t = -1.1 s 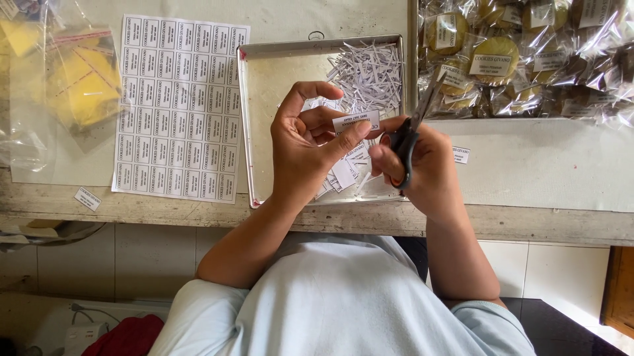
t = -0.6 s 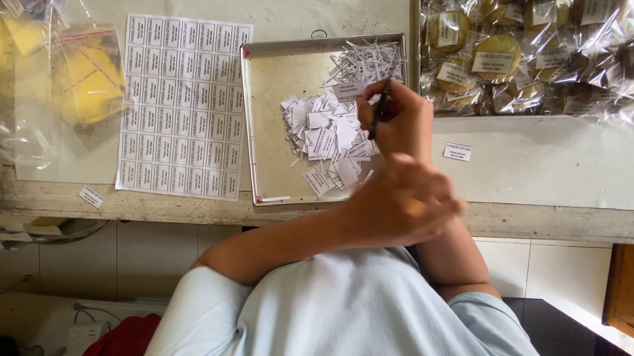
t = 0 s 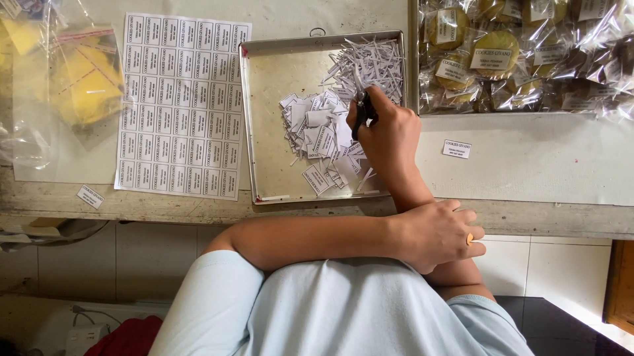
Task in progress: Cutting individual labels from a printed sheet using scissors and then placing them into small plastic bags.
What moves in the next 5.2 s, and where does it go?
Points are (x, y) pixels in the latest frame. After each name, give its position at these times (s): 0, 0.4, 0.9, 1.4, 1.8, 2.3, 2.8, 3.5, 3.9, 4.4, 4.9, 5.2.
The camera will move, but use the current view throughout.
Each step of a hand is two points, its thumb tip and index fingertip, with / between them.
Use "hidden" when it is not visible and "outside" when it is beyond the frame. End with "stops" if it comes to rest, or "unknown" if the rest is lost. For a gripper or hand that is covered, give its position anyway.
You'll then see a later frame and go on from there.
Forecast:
black-handled scissors: (362, 102) (390, 119) (486, 133) (415, 138) (403, 128) (460, 132) (443, 136) (372, 159) (375, 160) (378, 160) stops
small printed paper label: (355, 109) (360, 119) (450, 138) (446, 140) (440, 141) stops
small printed paper label: hidden hidden hidden (318, 124) (342, 138) (376, 128) (368, 143) (347, 113) (350, 117) (354, 119) stops
left hand: (437, 249)/(459, 250) (377, 200)/(381, 191) (321, 153)/(306, 135) (312, 135)/(310, 129) (335, 142)/(331, 146) (318, 121)/(323, 104) (363, 150)/(354, 118) (355, 133)/(353, 120) (360, 135)/(356, 123) (363, 138)/(360, 123) stops
right hand: (354, 106)/(364, 105) (368, 131)/(377, 125) (463, 146)/(468, 146) (387, 137)/(400, 124) (348, 137)/(364, 123) (393, 130)/(418, 131) (373, 130)/(400, 125) (351, 210)/(366, 185) (356, 208)/(373, 189) (357, 210)/(377, 190) (360, 203)/(368, 182) (357, 201)/(362, 174)

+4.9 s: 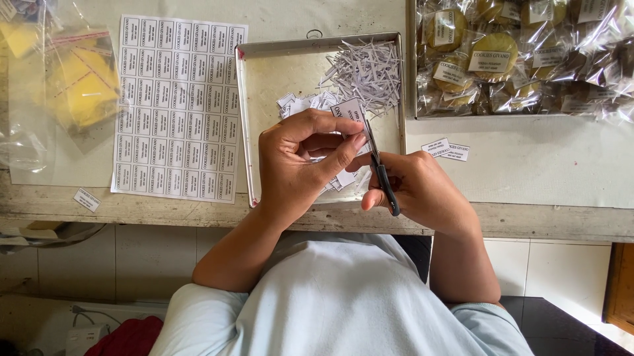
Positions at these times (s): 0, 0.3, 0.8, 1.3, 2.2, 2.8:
black-handled scissors: (377, 162) (377, 162) (378, 159) (386, 153) (490, 129) (371, 127)
small printed paper label: (352, 122) (351, 120) (350, 118) (331, 122) (455, 144) (453, 142)
left hand: (362, 143)/(358, 126) (363, 142)/(359, 125) (362, 141)/(358, 125) (333, 137)/(332, 107) (336, 129)/(335, 106) (334, 131)/(333, 123)
right hand: (356, 208)/(365, 186) (353, 205)/(358, 177) (356, 202)/(358, 172) (357, 182)/(359, 146) (480, 143)/(466, 145) (358, 131)/(369, 123)

